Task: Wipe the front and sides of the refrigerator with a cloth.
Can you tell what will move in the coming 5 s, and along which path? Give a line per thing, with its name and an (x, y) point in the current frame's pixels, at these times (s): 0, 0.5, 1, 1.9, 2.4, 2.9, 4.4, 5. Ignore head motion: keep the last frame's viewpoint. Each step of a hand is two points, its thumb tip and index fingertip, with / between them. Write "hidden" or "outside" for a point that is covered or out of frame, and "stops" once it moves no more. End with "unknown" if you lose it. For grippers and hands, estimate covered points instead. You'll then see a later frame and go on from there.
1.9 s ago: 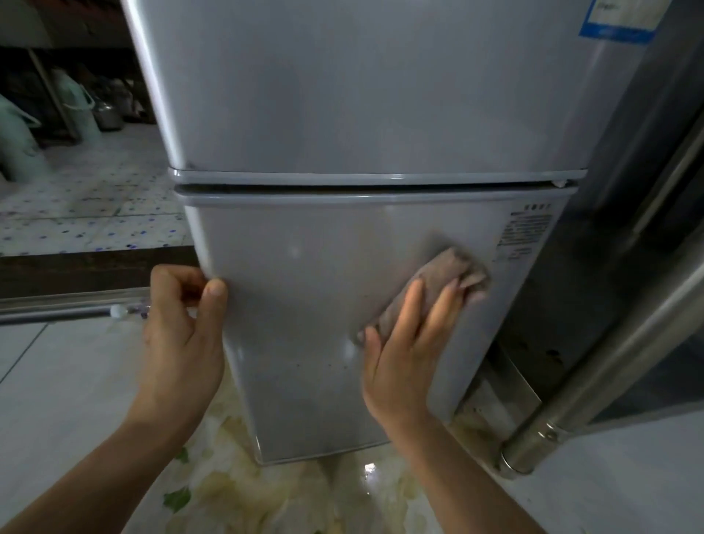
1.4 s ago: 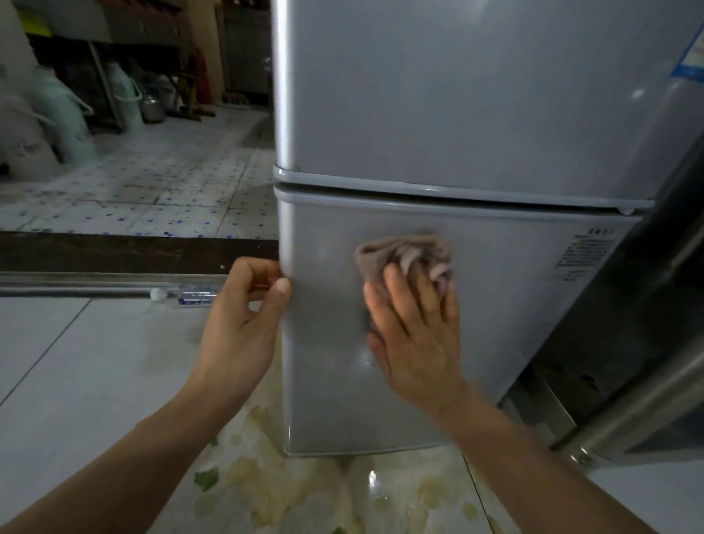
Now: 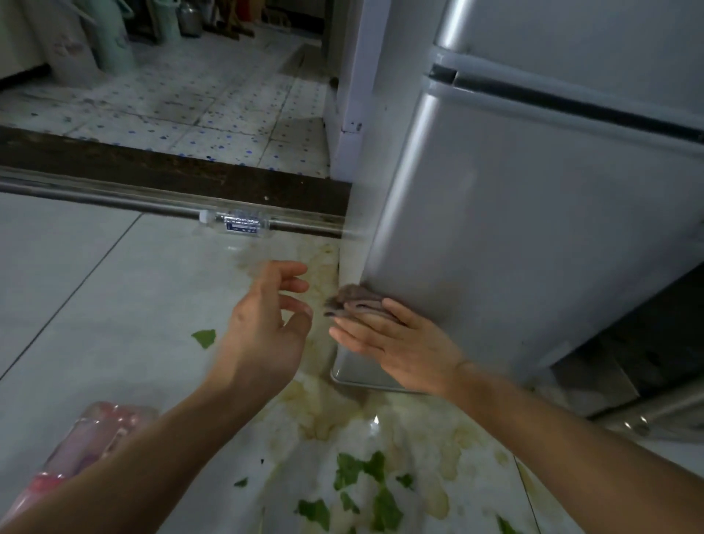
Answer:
gray-brown cleaning cloth: (359, 304) (454, 288) (548, 280) (632, 291) (569, 338) (575, 298) (399, 268) (353, 350)
left hand: (304, 300)/(306, 261) (390, 269)/(375, 252) (387, 269)/(370, 258) (387, 268)/(371, 256) (382, 269)/(371, 257) (371, 297)/(367, 292) (305, 327)/(313, 305) (292, 340)/(298, 325)
right hand: (392, 332)/(345, 314) (436, 326)/(442, 294) (532, 296)/(562, 274) (609, 296)/(682, 293) (578, 334)/(606, 326) (541, 281)/(606, 301) (413, 294)/(379, 269) (351, 378)/(332, 354)

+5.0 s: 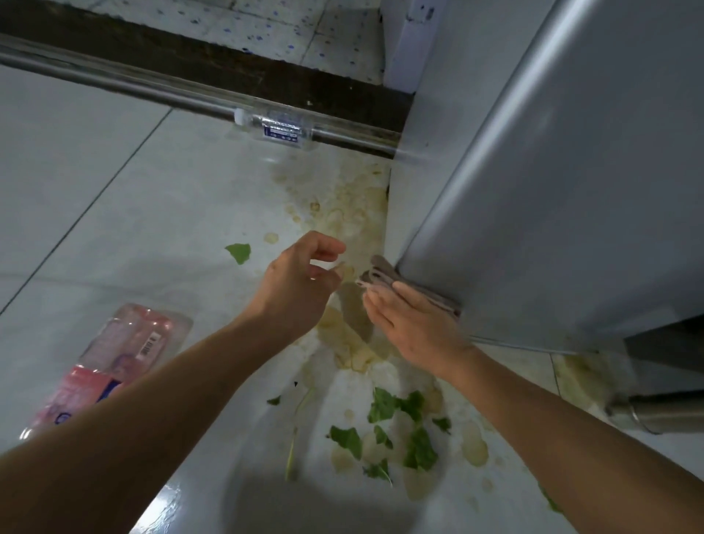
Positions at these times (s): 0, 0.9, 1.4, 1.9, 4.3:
gray-brown cleaning cloth: (401, 285) (428, 315) (567, 318) (604, 335) (425, 329)
left hand: (339, 264)/(347, 247) (409, 271)/(412, 248) (420, 262)/(405, 250) (414, 263)/(400, 252) (387, 269)/(410, 254)
right hand: (396, 315)/(376, 287) (463, 344)/(424, 326) (537, 324)/(572, 325) (586, 338)/(623, 336) (419, 326)/(455, 336)

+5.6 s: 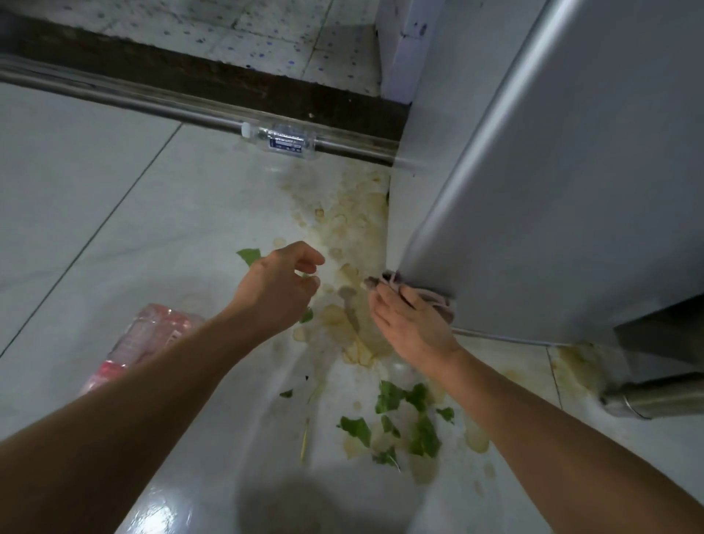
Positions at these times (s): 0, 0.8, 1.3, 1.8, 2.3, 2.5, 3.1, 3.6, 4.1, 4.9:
gray-brown cleaning cloth: (409, 292) (350, 270) hidden hidden hidden hidden hidden hidden hidden hidden
left hand: (315, 273)/(326, 260) (220, 218)/(247, 198) unknown
right hand: (390, 325)/(377, 296) (387, 294)/(346, 259) unknown

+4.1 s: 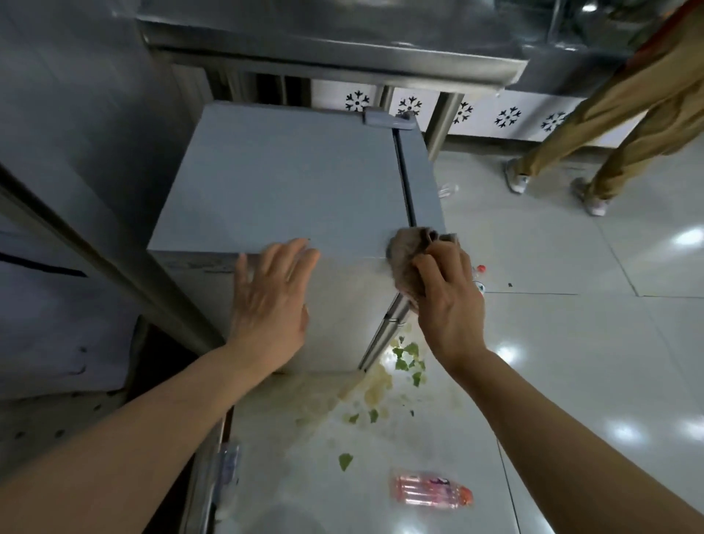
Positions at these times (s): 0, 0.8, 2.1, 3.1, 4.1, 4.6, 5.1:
gray-brown cleaning cloth: (414, 255) (414, 259) (289, 266) (207, 256) (229, 279) (275, 313) (323, 312)
left hand: (299, 306)/(311, 248) (309, 270)/(308, 248) (178, 278)/(163, 242) (148, 296)/(127, 269) (182, 324)/(153, 301) (225, 307)/(199, 295) (224, 305)/(197, 296)
right hand: (418, 282)/(418, 266) (413, 274)/(414, 262) (289, 288)/(276, 274) (221, 280)/(190, 270) (245, 301)/(224, 284) (288, 330)/(265, 319) (324, 331)/(312, 318)

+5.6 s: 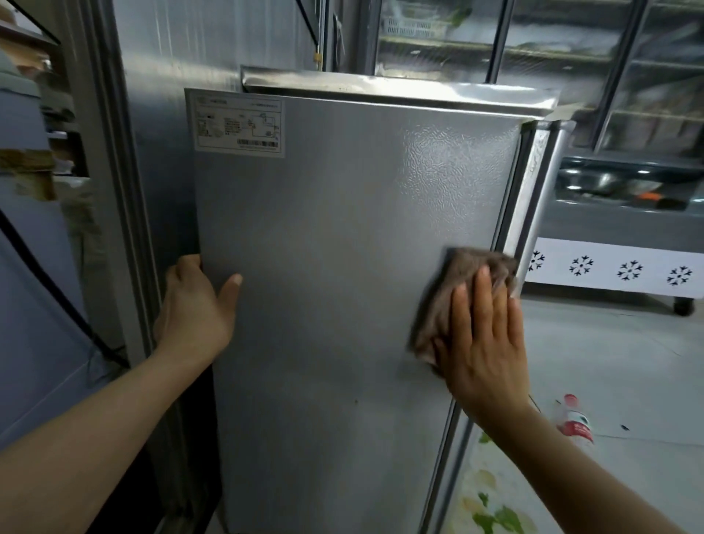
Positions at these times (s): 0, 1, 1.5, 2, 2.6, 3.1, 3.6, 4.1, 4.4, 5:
gray-brown cleaning cloth: (460, 292) (453, 264) (344, 295) (285, 367) (236, 338) (224, 362) (280, 309) (320, 377) (363, 342) (449, 355)
left hand: (237, 271)/(206, 263) (231, 325)/(214, 307) (232, 327)/(213, 316) (223, 363)/(216, 319) (192, 393)/(202, 346) (162, 416)/(169, 370) (216, 408)/(202, 364) (258, 386)/(217, 372) stops
right hand: (434, 322)/(461, 276) (426, 284)/(459, 241) (353, 337)/(334, 289) (311, 410)/(271, 379) (258, 367)/(221, 338) (227, 396)/(219, 380) (293, 333)/(269, 306) (340, 396)/(306, 380) (362, 386)/(350, 349) (427, 390)/(448, 348)

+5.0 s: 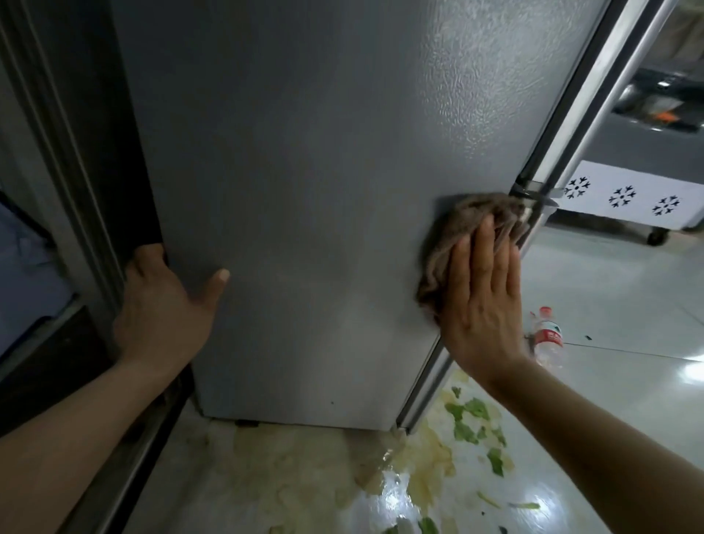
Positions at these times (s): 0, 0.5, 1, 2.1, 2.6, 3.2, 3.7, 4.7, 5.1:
gray-brown cleaning cloth: (468, 240) (484, 234) (414, 371) (270, 345) (236, 300) (195, 309) (190, 390) (302, 416) (239, 389)
left hand: (222, 267)/(167, 252) (223, 306)/(173, 279) (219, 307)/(176, 293) (189, 358)/(191, 304) (178, 374)/(187, 322) (147, 387)/(153, 347) (151, 398)/(161, 359) (209, 371)/(201, 356) (208, 365)/(197, 360)
right hand: (432, 281)/(470, 228) (442, 278)/(497, 211) (418, 401)/(400, 369) (289, 380)/(253, 358) (244, 342)/(207, 308) (211, 346)/(167, 317) (220, 407)/(174, 399) (354, 420)/(301, 426) (260, 417)/(222, 408)

